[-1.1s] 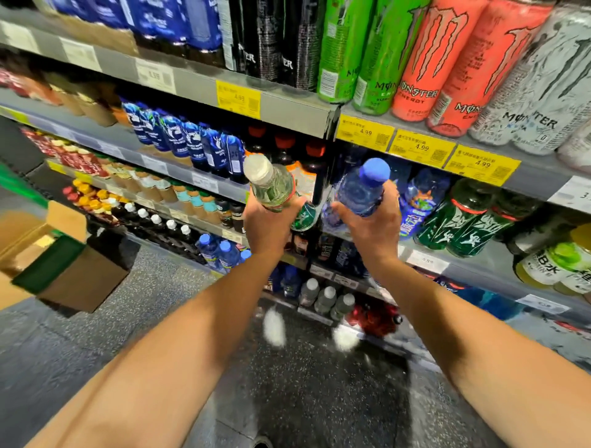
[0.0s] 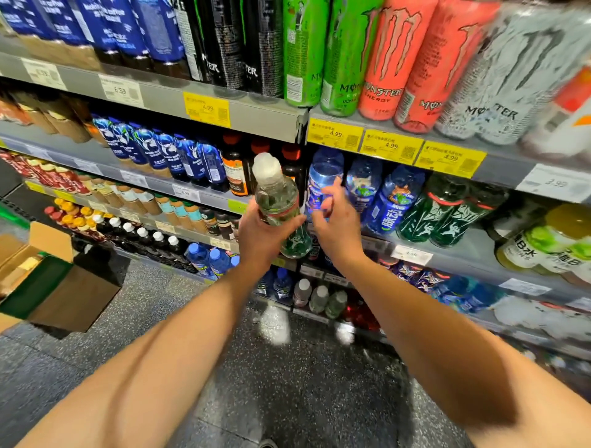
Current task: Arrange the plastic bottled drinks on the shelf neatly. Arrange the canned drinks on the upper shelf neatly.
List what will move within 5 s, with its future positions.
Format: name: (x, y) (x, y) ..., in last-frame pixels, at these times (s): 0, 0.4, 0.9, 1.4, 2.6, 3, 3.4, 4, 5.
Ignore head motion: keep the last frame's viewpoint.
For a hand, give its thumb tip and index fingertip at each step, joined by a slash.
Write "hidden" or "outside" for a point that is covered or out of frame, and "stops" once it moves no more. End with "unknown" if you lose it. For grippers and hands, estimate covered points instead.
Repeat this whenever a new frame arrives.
green-label bottle with white cap: (281, 207) (406, 237) outside (566, 235) (566, 227) outside outside outside hidden
left hand: (304, 215)/(278, 202) (403, 265)/(388, 235) (434, 239)/(427, 217) (434, 224)/(415, 201) (439, 227)/(424, 200) (470, 220)/(451, 202) outside unknown
right hand: (316, 211)/(324, 194) (370, 264)/(385, 236) (511, 251)/(546, 240) (497, 235)/(538, 227) (493, 234)/(497, 238) (512, 216)/(507, 229) outside unknown

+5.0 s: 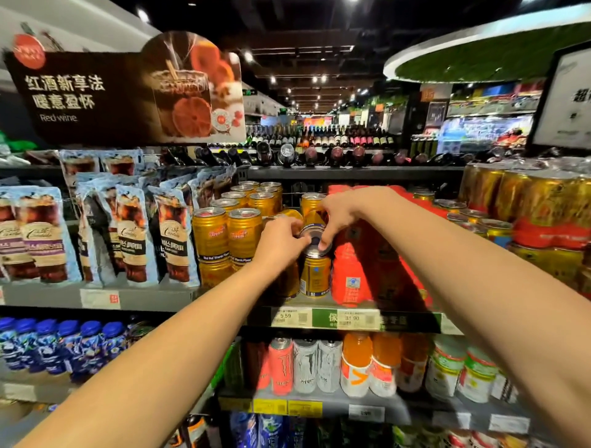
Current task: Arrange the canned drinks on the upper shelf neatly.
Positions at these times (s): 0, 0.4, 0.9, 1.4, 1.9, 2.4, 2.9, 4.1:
gold drink can: (289, 223) (291, 221) (290, 221) (291, 183) (292, 207) (285, 230) stops
gold drink can: (316, 240) (314, 241) (316, 239) (316, 224) (320, 220) (315, 223) (314, 228) (313, 231)
left hand: (311, 234)/(300, 218) (293, 227)/(293, 211) (300, 228)/(283, 219) (303, 191)/(279, 195) (313, 217)/(273, 204) (307, 241)/(269, 227) (309, 244)/(266, 230) (299, 247)/(267, 233)
right hand: (318, 249)/(322, 222) (316, 243)/(322, 218) (318, 248)/(320, 216) (321, 248)/(319, 201) (321, 256)/(312, 197) (327, 259)/(315, 199) (312, 241)/(315, 204) (306, 224)/(314, 205)

